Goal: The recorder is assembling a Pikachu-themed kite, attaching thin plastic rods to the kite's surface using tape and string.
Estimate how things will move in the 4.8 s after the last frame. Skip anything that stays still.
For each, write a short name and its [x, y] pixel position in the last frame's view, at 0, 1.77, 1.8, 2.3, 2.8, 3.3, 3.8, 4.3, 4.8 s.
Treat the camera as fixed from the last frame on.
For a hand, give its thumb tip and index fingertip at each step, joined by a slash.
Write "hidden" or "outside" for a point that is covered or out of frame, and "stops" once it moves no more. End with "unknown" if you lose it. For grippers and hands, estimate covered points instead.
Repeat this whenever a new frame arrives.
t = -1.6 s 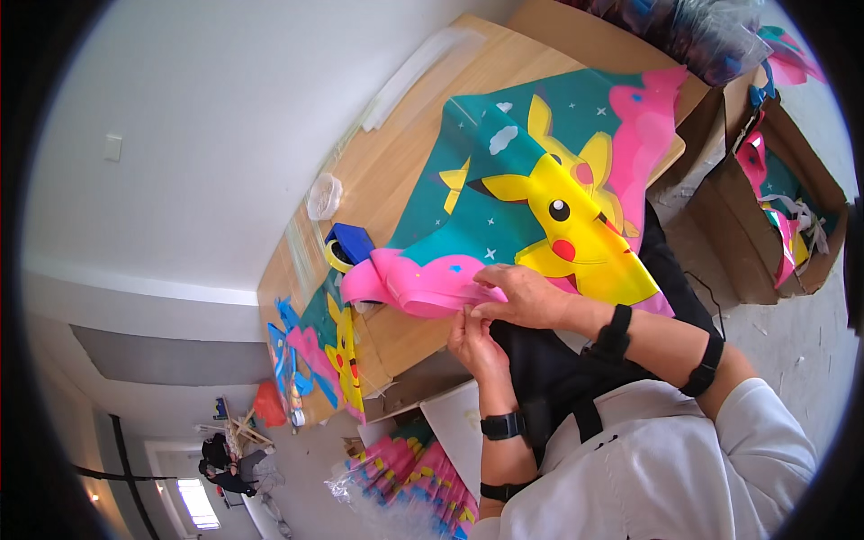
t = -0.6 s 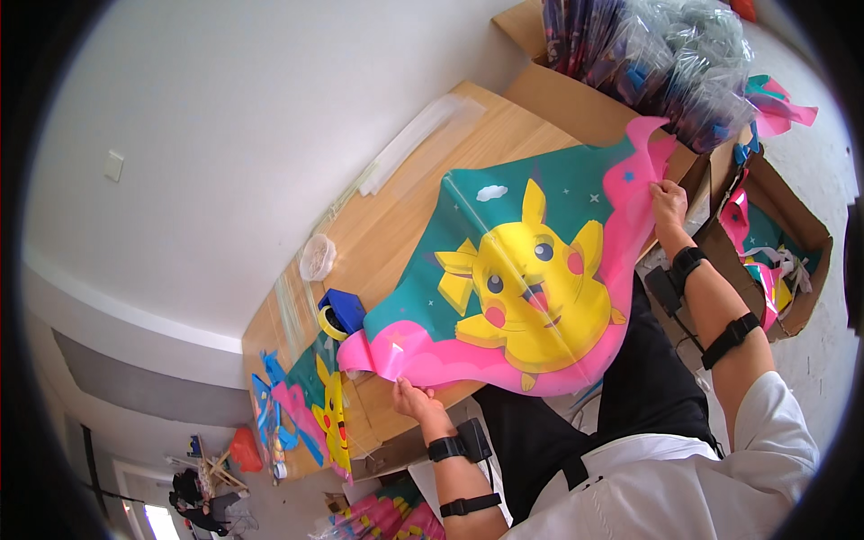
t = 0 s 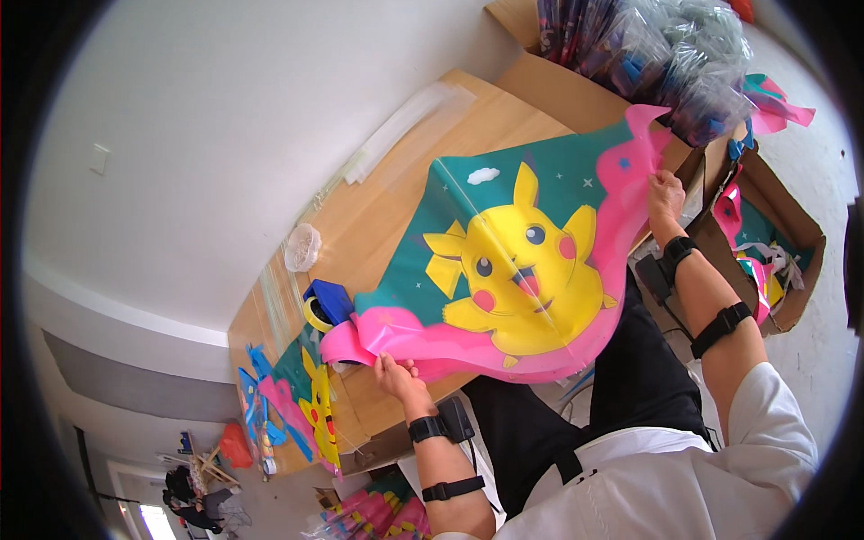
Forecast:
Pikachu kite sheet: [520, 267] [550, 233] stops
Pikachu kite sheet: [308, 394] [301, 396] [302, 397] [251, 395] [426, 344] [498, 321] [496, 318] [500, 304] [508, 302]
left hand: [382, 352]/[385, 348] [343, 423]/[332, 415] [339, 429]/[329, 420] [303, 438]/[278, 434] [524, 371]/[493, 341] [436, 399]/[425, 398] [401, 364]/[406, 367] [431, 344]/[435, 341] [447, 336]/[452, 334]
right hand: [651, 176]/[657, 174] [524, 318]/[508, 281] [524, 318]/[507, 282] [520, 316]/[510, 278] [500, 348]/[485, 342] [570, 297]/[569, 281] [524, 345]/[522, 340] [434, 346]/[433, 332] [445, 334]/[452, 334]

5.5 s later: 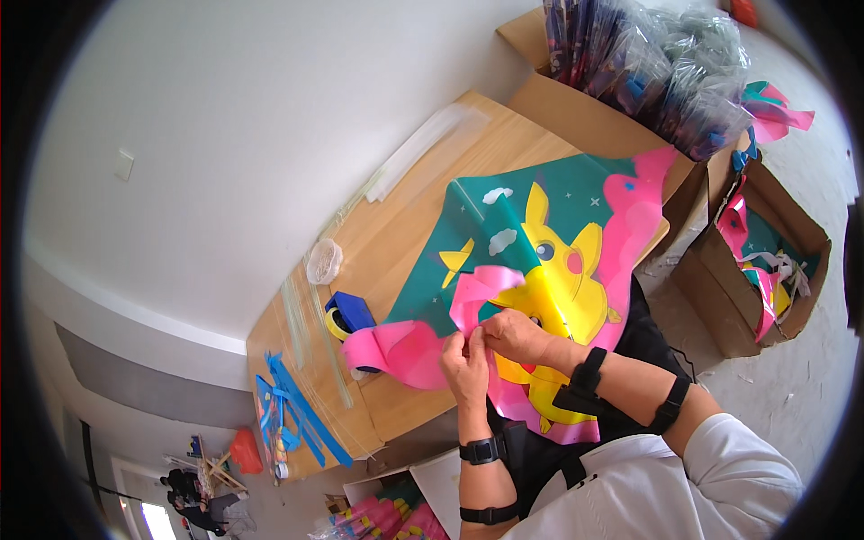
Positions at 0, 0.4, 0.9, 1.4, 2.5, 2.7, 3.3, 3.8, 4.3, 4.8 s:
Pikachu kite sheet: [520, 297] [514, 316] [528, 289] [527, 285] [532, 280] [529, 277] [528, 276] stops
left hand: [472, 328]/[472, 343] [387, 353]/[390, 349] [379, 368]/[379, 364] [360, 354]/[359, 349] [387, 338]/[381, 334] [381, 339]/[376, 335] [365, 338]/[363, 334] [372, 357]/[369, 355] [471, 325]/[449, 305] [540, 295]/[515, 267]
right hand: [480, 338]/[490, 340] [540, 235]/[545, 245] [654, 180]/[655, 179] [658, 182]/[655, 176] [582, 373]/[551, 327] [580, 394]/[552, 362] [549, 358]/[540, 313] [531, 328]/[520, 282] [526, 327]/[515, 278] [625, 223]/[630, 210]

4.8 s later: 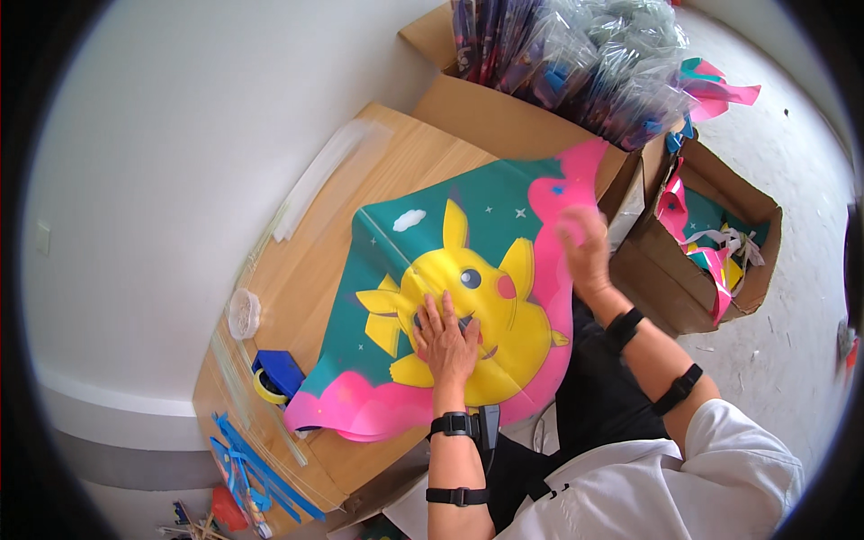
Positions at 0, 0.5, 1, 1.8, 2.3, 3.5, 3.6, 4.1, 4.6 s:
Pikachu kite sheet: [452, 300] [469, 291] [435, 302] [444, 319] [438, 314] [406, 284] [411, 290] [412, 299] [414, 299]
left hand: [476, 319]/[443, 293] [488, 309]/[458, 283] [474, 317]/[450, 292] [386, 357]/[356, 341] [364, 326]/[327, 304] [502, 333]/[510, 327] [524, 363]/[536, 367] [371, 379]/[365, 383] [355, 388]/[350, 387]
right hand: [561, 230]/[566, 215] [598, 168]/[596, 167] [546, 347]/[545, 339] [545, 255]/[534, 245] [550, 289]/[556, 271] [291, 222]/[291, 221] [295, 236]/[294, 236] [296, 254]/[292, 251] [459, 348]/[445, 314]

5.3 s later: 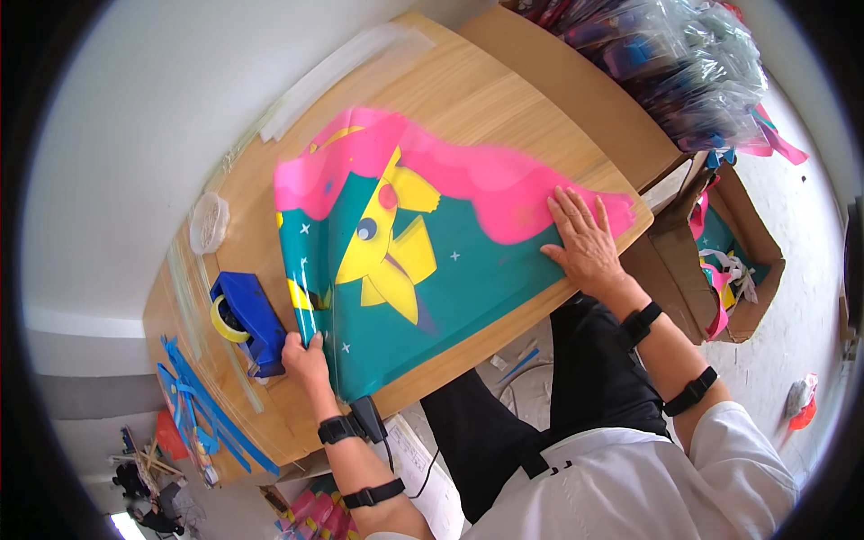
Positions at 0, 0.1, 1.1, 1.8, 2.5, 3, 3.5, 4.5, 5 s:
Pikachu kite sheet: [396, 236] [391, 237] [394, 231] [394, 230] [410, 227] [391, 232] [391, 232] [407, 233] [400, 233]
left hand: [314, 342]/[306, 340] [318, 341]/[301, 332] [541, 257]/[512, 231] [483, 251]/[485, 248] [559, 269]/[540, 233] [410, 280]/[393, 262] [374, 326]/[347, 305] [323, 359]/[318, 364] [318, 351]/[307, 353]
right hand: [544, 249]/[551, 200] [532, 268]/[534, 214] [540, 279]/[545, 246] [593, 219]/[615, 181] [594, 262]/[612, 232] [463, 298]/[463, 258] [540, 248]/[555, 192] [575, 226]/[588, 178] [576, 232]/[588, 180]

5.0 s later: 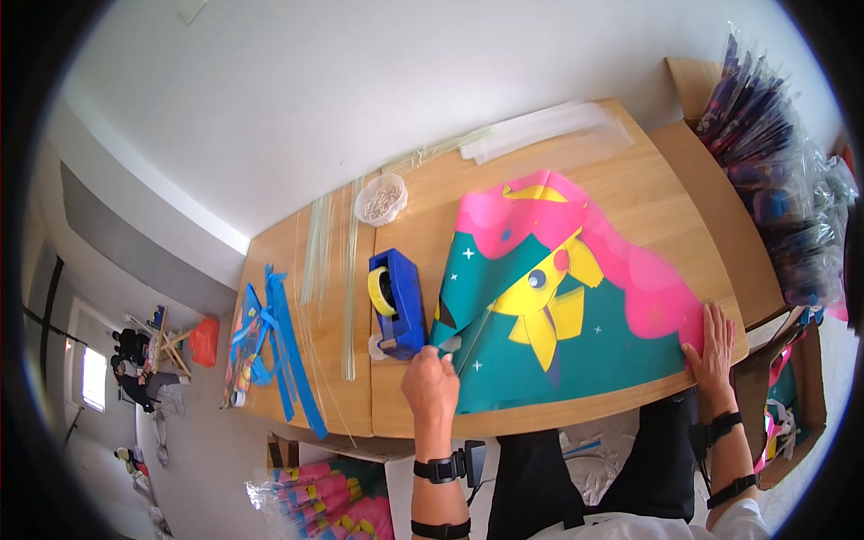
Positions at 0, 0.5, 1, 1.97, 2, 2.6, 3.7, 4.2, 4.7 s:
bundle of thin plastic rods: [432, 151] [432, 151] [439, 151] [468, 150] [481, 149] [660, 219] stops
thin plastic rod with connector: hidden hidden hidden hidden hidden hidden [662, 220] [623, 323] [617, 365]
left hand: [447, 357]/[435, 355] [461, 179]/[451, 167] [451, 159]/[441, 147] [474, 155]/[477, 151] [485, 156]/[489, 150] [665, 240]/[666, 235] [573, 372]/[570, 339] [534, 378]/[527, 356] [556, 379]/[564, 361]
right hand: [686, 348]/[710, 308] [690, 358]/[712, 327] [694, 363]/[718, 341] [687, 361]/[712, 334] [687, 360]/[712, 333] [676, 353]/[701, 322] [693, 239]/[691, 239] [693, 323]/[694, 321] [684, 362]/[686, 358]

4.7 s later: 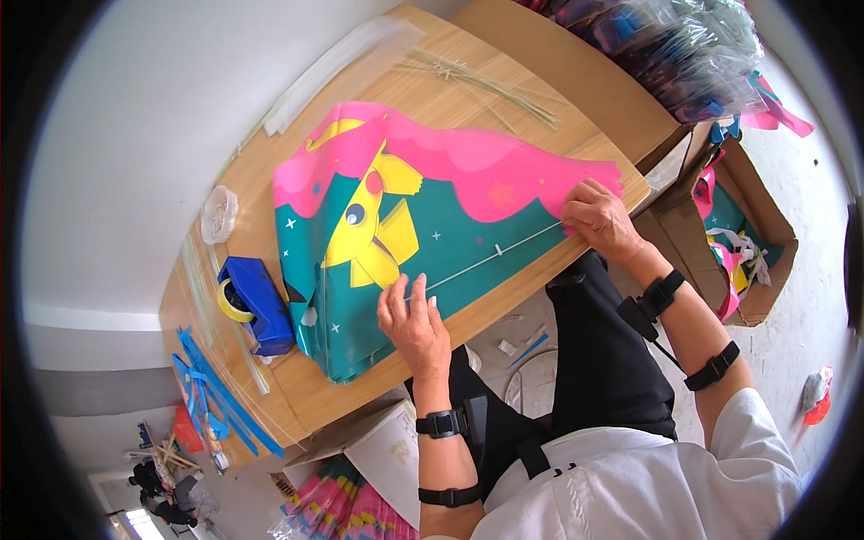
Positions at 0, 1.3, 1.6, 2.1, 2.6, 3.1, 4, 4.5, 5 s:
thin plastic rod with connector: [486, 259] [508, 246] [505, 249] [497, 254] [500, 253] [504, 251] [495, 256] [483, 267] [483, 267]
left hand: [428, 302]/[423, 281] [429, 300]/[425, 304] [428, 302]/[425, 305] [475, 271]/[475, 266] [480, 266]/[479, 262] [482, 267]/[481, 264] [445, 281]/[438, 278] [313, 404]/[307, 405] [287, 433]/[286, 435]
right hand: [571, 224]/[571, 220] [531, 262]/[533, 228] [529, 263]/[531, 230] [533, 259]/[533, 227] [534, 260]/[533, 228] [534, 261]/[534, 228] [549, 247]/[543, 214] [500, 314]/[474, 297] [431, 374]/[426, 373]

